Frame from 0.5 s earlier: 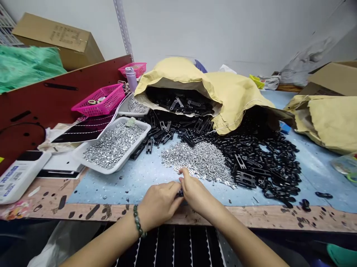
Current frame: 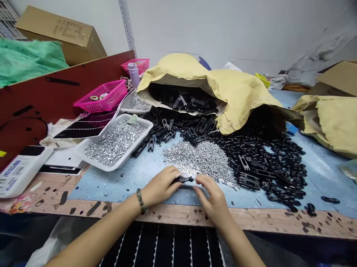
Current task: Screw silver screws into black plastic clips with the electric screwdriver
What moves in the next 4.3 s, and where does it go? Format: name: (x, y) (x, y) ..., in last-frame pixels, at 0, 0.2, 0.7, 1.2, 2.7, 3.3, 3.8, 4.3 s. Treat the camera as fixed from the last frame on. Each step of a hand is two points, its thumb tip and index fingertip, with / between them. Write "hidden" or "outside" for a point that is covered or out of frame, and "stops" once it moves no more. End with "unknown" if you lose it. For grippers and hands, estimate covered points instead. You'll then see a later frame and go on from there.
black plastic clip: (182, 179) (185, 183) (181, 188) hidden (177, 192) stops
black plastic clip: hidden hidden hidden hidden (157, 165) (170, 172) (170, 175) (182, 179)
left hand: (181, 181)/(182, 182) (184, 184)/(191, 180) (180, 180)/(186, 162) (177, 129)/(172, 122) (161, 168)/(163, 163) (177, 174)/(180, 170) (173, 174)/(169, 177) (180, 180)/(187, 176)
right hand: (197, 185)/(192, 180) (196, 190)/(187, 186) (193, 134)/(205, 124) (191, 124)/(198, 116) (213, 150)/(209, 145) (181, 171)/(178, 170) (185, 175)/(183, 178) (193, 185)/(186, 182)

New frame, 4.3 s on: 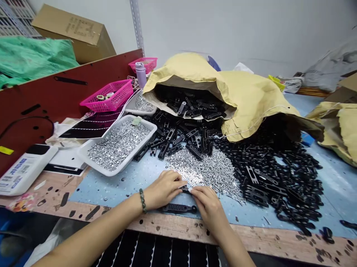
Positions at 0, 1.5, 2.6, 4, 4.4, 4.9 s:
black plastic clip: (185, 189) (174, 192) stops
black plastic clip: (194, 152) (196, 150) (189, 158) (172, 172) (174, 182) (178, 179)
left hand: (183, 188)/(191, 185) (187, 174)/(187, 163) (195, 159)/(194, 164) (175, 173)/(177, 175) (173, 180)/(181, 181) (177, 176)/(182, 180)
right hand: (196, 196)/(189, 192) (199, 157)/(197, 153) (227, 150)/(226, 147) (190, 185)/(186, 181) (186, 186)/(181, 187) (189, 185)/(185, 185)

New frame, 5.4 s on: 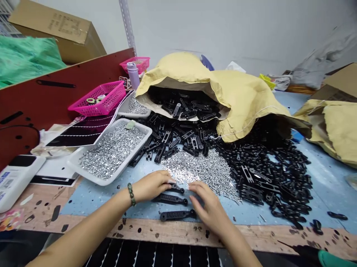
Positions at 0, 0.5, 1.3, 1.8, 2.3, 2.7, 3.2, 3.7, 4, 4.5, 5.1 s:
black plastic clip: (170, 200) (170, 200) (170, 200) (170, 200) (170, 200) (170, 200) (174, 198) (173, 199) (174, 203) (171, 210) (171, 210)
black plastic clip: (173, 188) (174, 186) (176, 187) (175, 187) (175, 185) (173, 186) (174, 192) (174, 193) (175, 198) (172, 203) (172, 203)
black plastic clip: hidden hidden hidden hidden hidden hidden hidden hidden hidden (195, 142) (189, 165)
left hand: (173, 184)/(178, 186) (173, 184)/(179, 184) (174, 183)/(178, 185) (175, 181)/(179, 183) (173, 182)/(177, 183) (173, 181)/(178, 183) (173, 188)/(179, 189) (172, 190)/(177, 190) (173, 193)/(177, 195) (175, 171)/(178, 166) (194, 166)/(192, 165)
right hand: (191, 197)/(187, 192) (194, 216)/(191, 209) (188, 214)/(184, 210) (190, 198)/(186, 193) (188, 193)/(183, 190) (184, 191)/(180, 189) (186, 195)/(181, 194) (186, 201)/(183, 194) (186, 217)/(187, 198) (195, 151)/(192, 149) (235, 159)/(230, 154)

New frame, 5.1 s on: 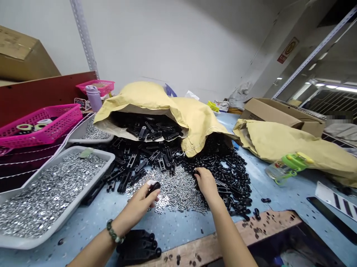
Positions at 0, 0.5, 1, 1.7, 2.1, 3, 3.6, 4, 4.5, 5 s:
black plastic clip: (153, 188) (157, 202) (130, 196) (147, 220) (142, 227) (139, 230) stops
black plastic clip: hidden hidden hidden hidden (167, 160) (153, 180) (150, 193) (133, 194) (139, 203) (150, 218)
left hand: (160, 188)/(159, 187) (164, 207)/(162, 205) (137, 197)/(132, 203) (147, 217)/(153, 218) (141, 221)/(146, 214) (156, 180)/(158, 184) (156, 196)/(154, 194) (136, 195)/(134, 197) (142, 205)/(145, 205) (147, 216)/(151, 217)
right hand: (197, 173)/(194, 169) (164, 195)/(161, 193) (166, 211)/(165, 215) (160, 225)/(153, 222) (167, 166)/(171, 159) (182, 172)/(180, 169) (157, 191)/(156, 192) (154, 211)/(150, 212) (165, 212)/(158, 212) (162, 222)/(156, 218)

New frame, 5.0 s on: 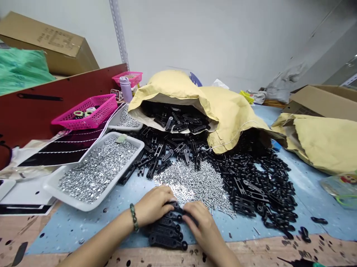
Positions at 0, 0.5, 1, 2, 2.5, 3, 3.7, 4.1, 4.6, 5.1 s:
left hand: (173, 204)/(177, 206) (170, 200)/(174, 204) (171, 202)/(175, 206) (205, 171)/(205, 175) (196, 173)/(191, 170) (160, 209)/(166, 204) (165, 216)/(170, 223) (166, 216)/(171, 221) (200, 179)/(202, 183) (191, 173)/(195, 174)
right hand: (188, 213)/(182, 208) (185, 213)/(177, 208) (185, 215)/(178, 213) (221, 184)/(216, 183) (210, 208)/(203, 202) (177, 208)/(172, 208) (195, 190)/(192, 183) (203, 183)/(200, 186) (211, 185)/(211, 186) (181, 221)/(175, 222)

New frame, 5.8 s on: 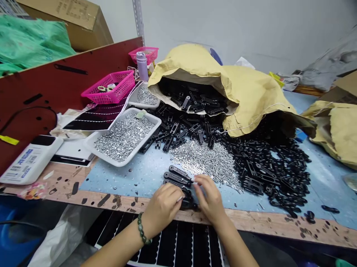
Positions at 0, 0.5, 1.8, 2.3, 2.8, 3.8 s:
green electric screwdriver: (347, 263) (347, 263) hidden (282, 168) (254, 157) (237, 161)
left hand: (180, 197)/(184, 200) (182, 198)/(188, 196) (182, 201)/(180, 167) unknown
right hand: (198, 183)/(193, 179) (214, 161)/(212, 164) unknown

